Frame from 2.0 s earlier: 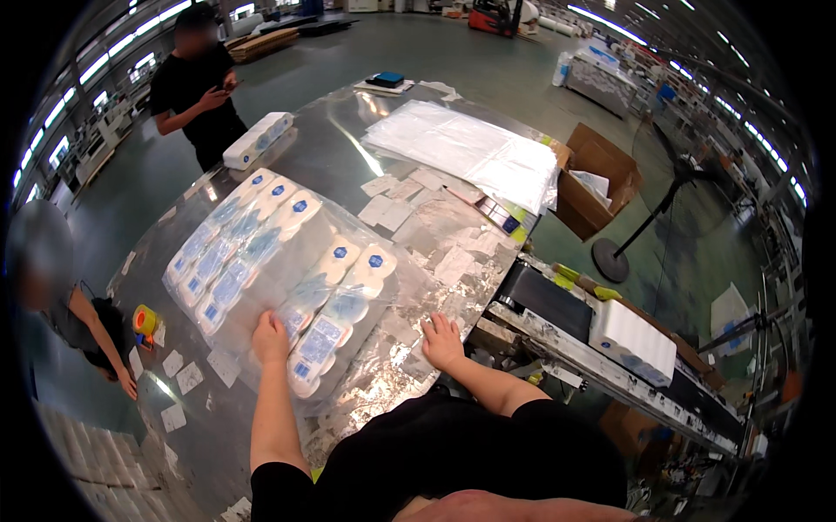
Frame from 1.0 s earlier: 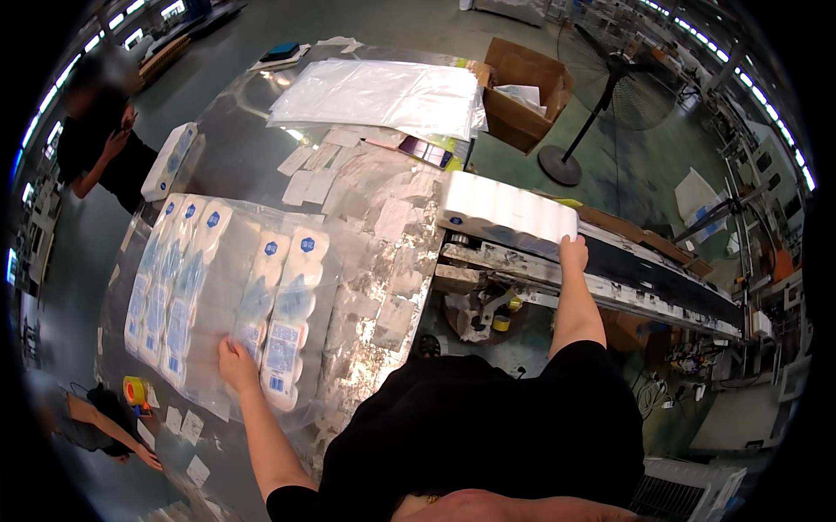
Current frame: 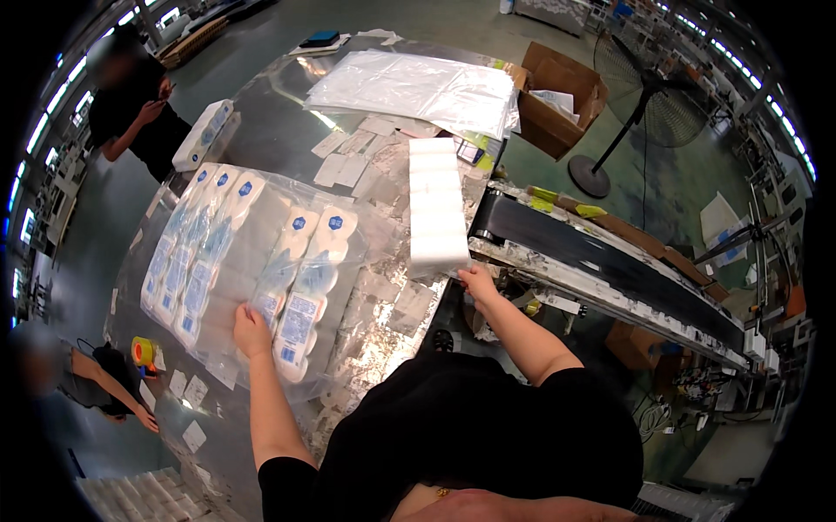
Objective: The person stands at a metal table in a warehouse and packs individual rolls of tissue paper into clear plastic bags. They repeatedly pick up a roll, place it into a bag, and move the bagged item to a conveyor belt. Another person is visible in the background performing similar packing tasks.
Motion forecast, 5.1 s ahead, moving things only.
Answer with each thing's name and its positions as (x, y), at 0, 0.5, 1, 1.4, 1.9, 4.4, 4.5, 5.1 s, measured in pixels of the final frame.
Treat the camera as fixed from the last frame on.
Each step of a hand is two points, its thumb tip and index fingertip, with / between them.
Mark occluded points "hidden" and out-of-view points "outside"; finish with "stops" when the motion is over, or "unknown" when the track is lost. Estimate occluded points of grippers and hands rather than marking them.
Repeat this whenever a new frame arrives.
large clear plastic bag: (257, 271) (257, 272) (256, 273) (234, 275) (220, 281) (252, 265) stops
white pack of tissue rolls: (438, 206) (440, 266) (435, 266) (379, 330) (290, 245) (247, 256) stops
left hand: (252, 310)/(247, 306) (252, 310)/(249, 307) (263, 315)/(260, 312) (260, 298)/(266, 300) (300, 326)/(300, 321) (292, 297)/(292, 300) stops
right hand: (456, 269)/(458, 273) (476, 305)/(475, 303) (472, 271)/(452, 276) (443, 283)/(422, 306) (332, 286)/(322, 290) (401, 311)/(398, 318) stops

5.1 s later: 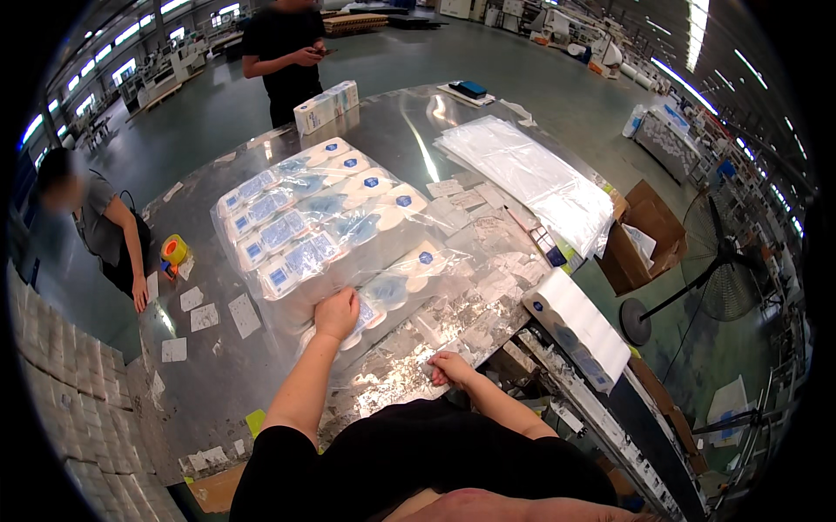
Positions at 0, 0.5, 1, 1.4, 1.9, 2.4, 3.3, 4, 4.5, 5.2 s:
large clear plastic bag: (337, 248) (334, 247) (343, 248) (345, 248) (341, 246) (341, 245) (316, 254) (326, 254) (346, 247) (266, 380)
white pack of tissue rolls: (342, 241) (342, 241) (342, 241) (342, 241) (342, 241) (342, 241) (342, 241) (342, 241) (342, 241) (287, 398)
white pack of tissue rolls: (577, 329) (577, 329) (509, 259) (499, 258) (480, 326) (481, 334) (445, 325) (368, 272) (368, 272) (321, 444)
left hand: (356, 297)/(353, 298) (353, 298)/(352, 298) (351, 298)/(350, 297) (350, 296)/(349, 297) (351, 299)/(350, 298) (353, 297)/(351, 298) (378, 351)/(377, 338) (346, 389)/(348, 374) (313, 395)/(320, 396) outside
right hand: (433, 360)/(427, 364) (507, 324)/(505, 321) (523, 328)/(528, 318) (525, 311)/(528, 311) (480, 390)/(475, 393) (493, 355)/(486, 342) (487, 333)/(449, 340) (467, 269)/(486, 249) (449, 277)/(449, 277) (404, 419)/(385, 412)

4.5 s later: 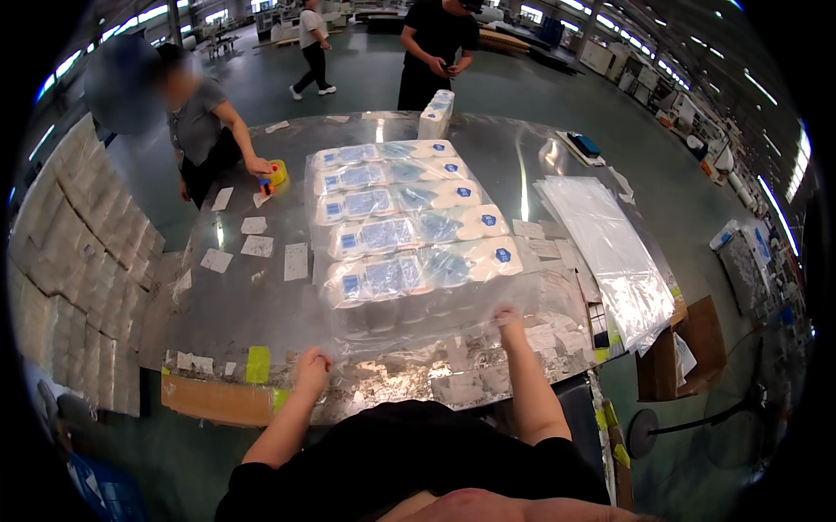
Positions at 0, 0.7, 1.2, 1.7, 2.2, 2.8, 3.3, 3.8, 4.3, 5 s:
large clear plastic bag: (415, 241) (287, 322) (232, 280) (221, 268) (269, 250) stops
white pack of tissue rolls: (417, 231) (297, 347) (223, 281) (200, 263) (231, 251) (231, 251) (231, 251) hidden hidden hidden
white pack of tissue rolls: (425, 271) (305, 402) (232, 328) (198, 305) (200, 298) (200, 298) (200, 298) hidden hidden hidden
large clear plastic bag: hidden hidden hidden hidden hidden (613, 259) (614, 252) (533, 277) (446, 314) (451, 305)
left hand: (322, 359)/(327, 363) (274, 478)/(276, 477) (222, 369)/(217, 364) (183, 379)/(186, 379) (280, 391)/(282, 391) (380, 387)/(380, 388) (400, 383)/(394, 384) (465, 348)/(460, 340) (381, 367)/(385, 367) (333, 342)/(334, 350)
right hand: (497, 312)/(497, 312) (391, 419)/(378, 405) (308, 337)/(312, 334) (328, 374)/(325, 370) (491, 347)/(486, 346) (608, 324)/(612, 319) (614, 315)/(614, 319) (449, 298)/(451, 302) (373, 373)/(370, 352) (508, 334)/(511, 334)

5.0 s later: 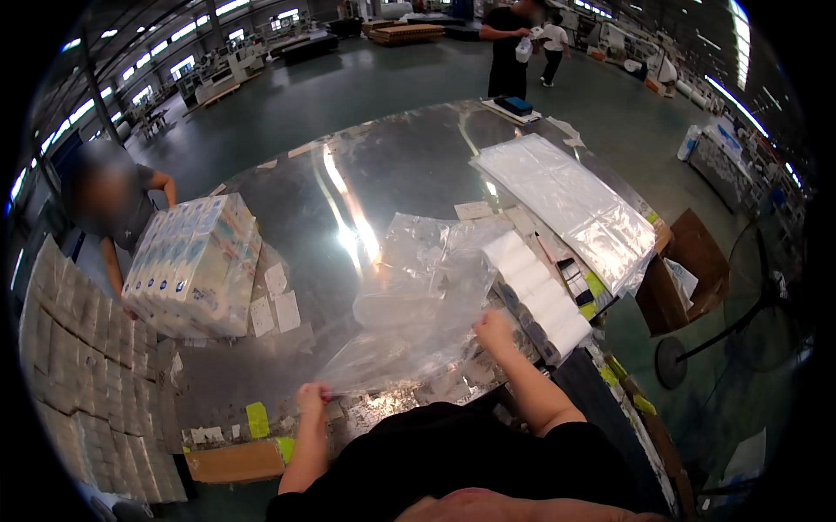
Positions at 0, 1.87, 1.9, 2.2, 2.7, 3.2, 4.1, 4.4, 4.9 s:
large clear plastic bag: (411, 313) (361, 322) (360, 320) (383, 313) (302, 238) (333, 305) stops
white pack of tissue rolls: (536, 296) (536, 296) (536, 296) (536, 296) (536, 296) (536, 296) (495, 256) (487, 252) (440, 257)
left hand: (316, 380)/(320, 387) (280, 311)/(283, 303) (284, 317)/(288, 310) (304, 384)/(299, 372) (124, 373)/(108, 357) (278, 414)/(274, 406) (332, 386)/(326, 391) stops
right hand: (480, 322)/(484, 321) (449, 323)/(447, 305) (457, 309)/(456, 291) (490, 253)/(493, 247) (534, 143)/(531, 124) (464, 321)/(458, 310) (528, 286)/(541, 264) (506, 284)/(527, 250) (456, 300)/(457, 261)

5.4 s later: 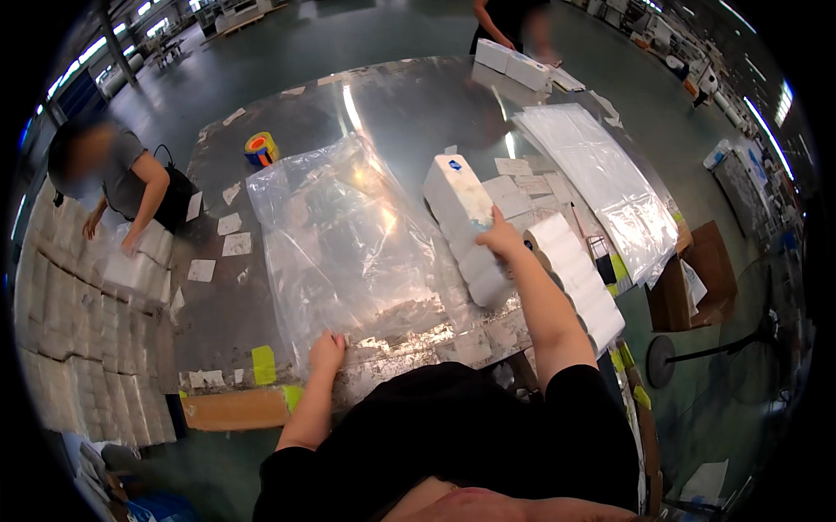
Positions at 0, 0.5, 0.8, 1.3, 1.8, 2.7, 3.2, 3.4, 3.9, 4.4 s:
large clear plastic bag: (346, 248) (361, 219) (356, 219) (372, 243) (374, 240) (369, 240) stops
white pack of tissue rolls: (468, 228) (487, 328) (429, 343) (331, 161) stops
white pack of tissue rolls: (575, 281) (575, 281) (575, 281) (575, 281) (568, 269) (522, 320) (511, 313) (511, 306) (494, 289) (492, 287)
left hand: (340, 336)/(332, 340) (322, 283)/(318, 269) (335, 309)/(345, 291) (361, 363)/(370, 346) (346, 365)/(341, 355) (364, 320)/(360, 312) (367, 311)/(364, 313) (369, 316)/(366, 316) (412, 310)/(413, 296) (454, 305)/(461, 304)
right hand: (478, 241)/(494, 211) (543, 330)/(523, 333) (485, 324)/(466, 329) (353, 244)/(349, 235) (557, 266)/(561, 260) (522, 343)/(528, 341) (516, 339)/(520, 329) (524, 326)/(544, 314) (494, 310)/(501, 304) (499, 312)/(493, 309)

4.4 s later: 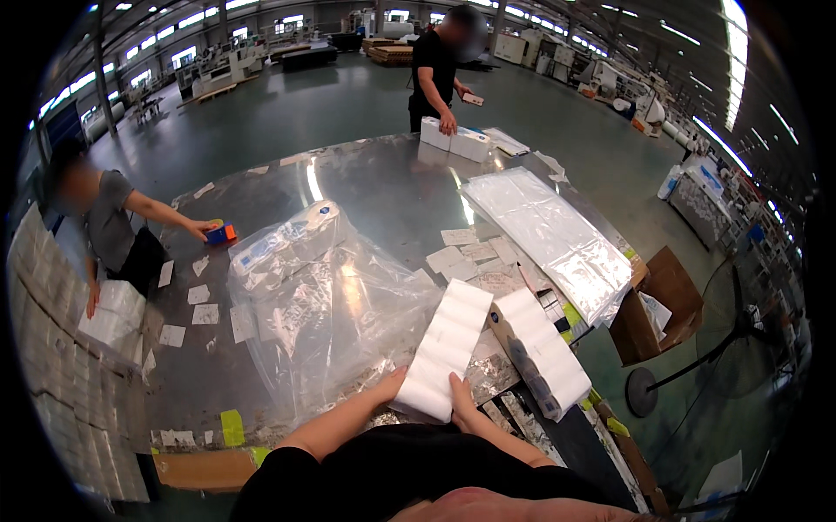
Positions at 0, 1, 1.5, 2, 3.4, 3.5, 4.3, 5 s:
white pack of tissue rolls: (444, 350) (438, 387) (396, 352) (297, 261) stops
white pack of tissue rolls: (538, 352) (538, 352) (538, 352) (538, 352) (464, 352) (463, 355) (439, 350) (449, 348)
left hand: (410, 370)/(417, 370) (344, 391)/(338, 385) (350, 366)/(353, 357) (370, 379)/(373, 371) (352, 400)/(349, 396) (352, 400)/(349, 396) (398, 394)/(404, 383) (374, 392)/(370, 362)
right hand: (454, 373)/(450, 372) (483, 383)/(453, 391) (409, 365)/(390, 369) (349, 371)/(342, 352) (461, 392)/(491, 360) (461, 394)/(493, 366) (457, 369)/(459, 369) (472, 362)/(457, 357)

